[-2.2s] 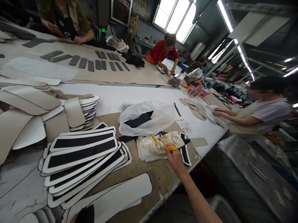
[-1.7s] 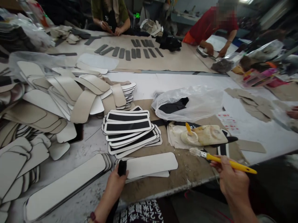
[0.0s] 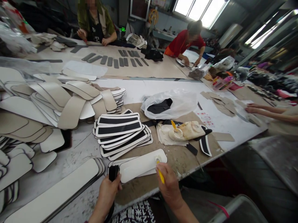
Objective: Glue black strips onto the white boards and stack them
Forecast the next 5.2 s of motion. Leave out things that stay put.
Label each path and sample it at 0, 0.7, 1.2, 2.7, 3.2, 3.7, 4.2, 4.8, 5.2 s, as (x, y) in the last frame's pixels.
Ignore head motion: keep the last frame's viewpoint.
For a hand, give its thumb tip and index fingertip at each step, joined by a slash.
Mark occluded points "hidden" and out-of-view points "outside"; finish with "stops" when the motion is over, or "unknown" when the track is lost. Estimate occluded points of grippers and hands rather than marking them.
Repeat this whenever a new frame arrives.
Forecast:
yellow glue brush: (160, 173) (145, 170) (165, 168) (164, 159) (163, 159) stops
bundle of black strips: (113, 173) (111, 174) (101, 175) (103, 192) (111, 175) (112, 174) stops
black strip: hidden hidden hidden (137, 177) (140, 166) stops
left hand: (122, 174)/(120, 178) (118, 174)/(117, 178) (109, 179)/(107, 179) (117, 190)/(116, 199) (120, 171)/(118, 181) (119, 169)/(117, 175) (120, 169)/(117, 175) (120, 171)/(116, 176) (120, 169)/(115, 173)
right hand: (157, 173)/(153, 168) (147, 169)/(145, 167) (157, 167)/(154, 168) (157, 159)/(158, 163) (161, 159)/(163, 161) stops

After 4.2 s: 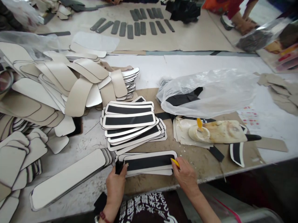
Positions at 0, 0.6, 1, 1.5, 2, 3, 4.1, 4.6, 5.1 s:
yellow glue brush: (176, 163) (175, 162) (175, 161) (187, 162) (198, 170) (181, 147) (162, 176) (175, 183) (146, 191)
bundle of black strips: (119, 167) (119, 166) (120, 166) (122, 164) (110, 170) (87, 148) (117, 165) (118, 166) (117, 168)
white board: (149, 162) (149, 162) (149, 162) (151, 162) (155, 166) (129, 122) stops
black strip: (149, 162) (148, 162) (148, 161) (151, 161) (155, 166) (129, 122) stops
left hand: (126, 164)/(124, 167) (126, 165)/(123, 167) (127, 163)/(122, 164) (126, 163)/(122, 163) (119, 167)/(117, 165) (104, 148)/(102, 149) (119, 168)/(116, 162) (121, 168)/(118, 163) (121, 170)/(119, 166)
right hand: (173, 161)/(174, 163) (174, 161)/(174, 162) (172, 160)/(174, 163) (181, 159)/(180, 161) (185, 166)/(187, 169) (178, 130)/(172, 133) (158, 174)/(156, 172) (171, 179)/(168, 174) (148, 190)/(142, 185)

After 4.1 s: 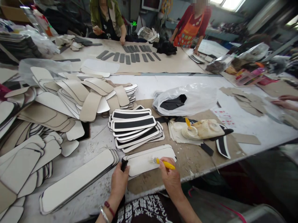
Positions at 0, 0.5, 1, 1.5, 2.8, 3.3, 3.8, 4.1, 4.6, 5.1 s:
yellow glue brush: (165, 164) (176, 166) (153, 178) (178, 167) (146, 167) (154, 162) (162, 157) (162, 155) (161, 165) (170, 167)
bundle of black strips: (124, 165) (124, 165) (124, 166) (124, 166) (132, 172) (135, 168) (136, 165) (134, 165) (125, 174) (115, 185)
black strip: hidden hidden hidden hidden hidden hidden (149, 163) (149, 162) (143, 174) (144, 180)
left hand: (127, 166)/(122, 162) (128, 165)/(124, 163) (129, 166)/(125, 165) (128, 166)/(124, 164) (142, 175)/(144, 181) (144, 170)/(145, 176) (144, 166)/(144, 174) (143, 165)/(140, 173) (134, 175)/(131, 181) (123, 188)/(121, 191)
right hand: (161, 162)/(160, 162) (172, 164)/(169, 160) (155, 177)/(150, 173) (174, 166)/(171, 162) (141, 169)/(148, 175) (147, 164)/(153, 169) (158, 156)/(158, 163) (156, 154)/(158, 160) (151, 164)/(157, 171) (162, 166)/(164, 170)

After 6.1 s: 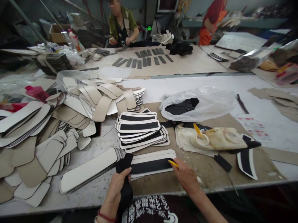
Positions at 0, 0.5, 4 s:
yellow glue brush: (173, 164) (174, 162) (187, 160)
right hand: (172, 162)/(173, 164) (173, 161)/(174, 163) (178, 160)/(181, 162)

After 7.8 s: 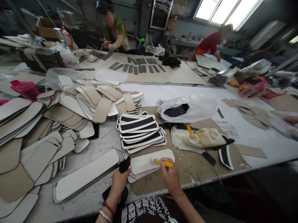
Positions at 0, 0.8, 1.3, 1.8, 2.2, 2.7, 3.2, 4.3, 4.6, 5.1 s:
yellow glue brush: (164, 163) (171, 168) (147, 172) (183, 164) (172, 164) (176, 170) (177, 165) (174, 156) stops
bundle of black strips: (124, 165) (124, 168) (125, 167) (123, 167) (138, 176) (157, 183) (151, 188) (127, 167) stops
black strip: hidden hidden hidden hidden hidden hidden (166, 177) (153, 161) stops
left hand: (131, 167)/(128, 170) (131, 169)/(128, 174) (131, 169)/(129, 172) (129, 170)/(125, 170) (147, 177)/(146, 182) (169, 185)/(165, 193) (166, 194)/(162, 202) (135, 166)/(132, 171) stops
right hand: (162, 161)/(160, 162) (169, 166)/(166, 163) (147, 171)/(144, 172) (180, 164)/(178, 162) (167, 165)/(167, 170) (171, 171)/(175, 179) (173, 167)/(175, 173) (171, 155)/(172, 158) stops

